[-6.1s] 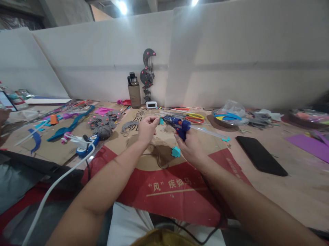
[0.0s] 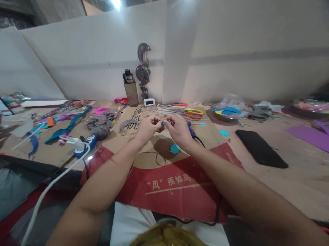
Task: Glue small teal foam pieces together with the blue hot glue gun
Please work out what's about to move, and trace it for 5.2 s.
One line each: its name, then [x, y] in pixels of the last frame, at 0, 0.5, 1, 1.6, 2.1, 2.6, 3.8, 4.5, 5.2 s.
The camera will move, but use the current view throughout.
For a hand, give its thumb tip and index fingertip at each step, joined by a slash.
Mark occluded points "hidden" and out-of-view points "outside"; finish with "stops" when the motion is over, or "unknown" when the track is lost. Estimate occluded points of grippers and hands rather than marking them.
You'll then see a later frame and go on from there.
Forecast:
small teal foam piece on a string: [163, 124] [163, 125] [162, 128] [161, 128] [162, 128] [163, 127] [162, 127] [158, 122] [141, 108]
left hand: [165, 122]/[162, 124] [165, 124]/[162, 126] [163, 127]/[163, 128] [164, 124]/[162, 127] [166, 127]/[162, 128] [164, 129]/[165, 126] [162, 126]/[163, 127] [159, 120]/[157, 120] [138, 105]/[137, 106]
right hand: [165, 121]/[165, 123] [164, 121]/[165, 125] [164, 124]/[164, 126] [164, 123]/[165, 127] [164, 124]/[164, 126] [165, 124]/[164, 126] [165, 125]/[163, 122] [162, 126]/[162, 127] [178, 118]/[181, 117]

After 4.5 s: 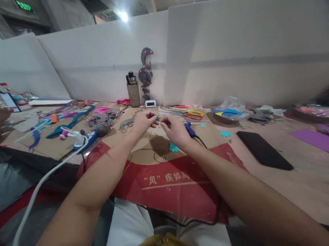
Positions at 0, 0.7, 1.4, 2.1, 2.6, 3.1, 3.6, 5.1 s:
blue hot glue gun: [188, 127] [188, 127] [181, 108] [170, 110] stops
small teal foam piece on a string: [158, 120] [142, 105] [150, 110] [151, 112] stops
left hand: [159, 117]/[157, 118] [139, 102]/[138, 103] [148, 107]/[147, 109] [150, 109]/[148, 111] stops
right hand: [162, 123]/[162, 124] [178, 115]/[181, 115] [180, 121]/[178, 115] [168, 121]/[166, 115] [167, 121]/[165, 116] [167, 121]/[166, 116] [167, 121]/[166, 115] [167, 121]/[166, 113]

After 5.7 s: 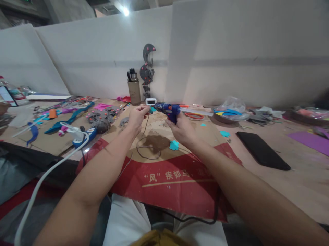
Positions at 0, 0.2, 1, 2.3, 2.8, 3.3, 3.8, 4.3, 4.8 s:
blue hot glue gun: [171, 109] [171, 109] [178, 105] [192, 124] stops
small teal foam piece on a string: [153, 110] [153, 110] [154, 111] [166, 117] stops
left hand: [151, 107]/[150, 110] [151, 107]/[150, 109] [152, 109]/[151, 110] [166, 117]/[165, 117] stops
right hand: [168, 119]/[166, 112] [168, 120]/[166, 113] [173, 115]/[173, 113] [166, 118]/[169, 118] [167, 118]/[167, 120] stops

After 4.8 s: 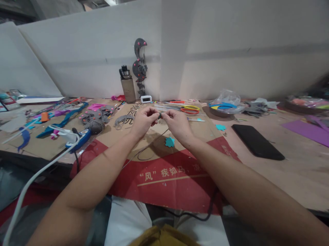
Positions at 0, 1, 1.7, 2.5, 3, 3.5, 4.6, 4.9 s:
blue hot glue gun: [186, 120] [186, 120] [186, 120] [186, 120] [186, 120] [186, 120] [178, 120] [181, 116]
small teal foam piece on a string: [160, 115] [161, 116] [160, 118] [161, 116] [162, 116] [156, 113] [144, 104] [147, 109]
left hand: [160, 114]/[158, 115] [160, 113]/[159, 113] [161, 113]/[160, 116] [151, 107]/[150, 114] [162, 114]/[161, 115] [156, 110]/[154, 111] [141, 102]/[139, 103] [145, 106]/[143, 108]
right hand: [162, 113]/[162, 119] [163, 113]/[164, 116] [161, 114]/[162, 117] [163, 112]/[164, 117] [163, 113]/[163, 117] [161, 115]/[159, 118] [177, 125]/[181, 125] [178, 122]/[179, 122]

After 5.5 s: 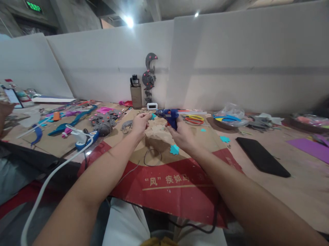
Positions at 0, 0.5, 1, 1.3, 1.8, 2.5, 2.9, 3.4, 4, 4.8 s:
blue hot glue gun: [171, 115] [170, 116] [170, 115] [170, 115] [181, 117] [175, 113] stops
right hand: [168, 125]/[167, 118] [168, 126]/[167, 118] [168, 126]/[167, 118] [168, 125]/[167, 118] [178, 127]/[179, 124] [172, 123]/[172, 119] [170, 124]/[170, 115] stops

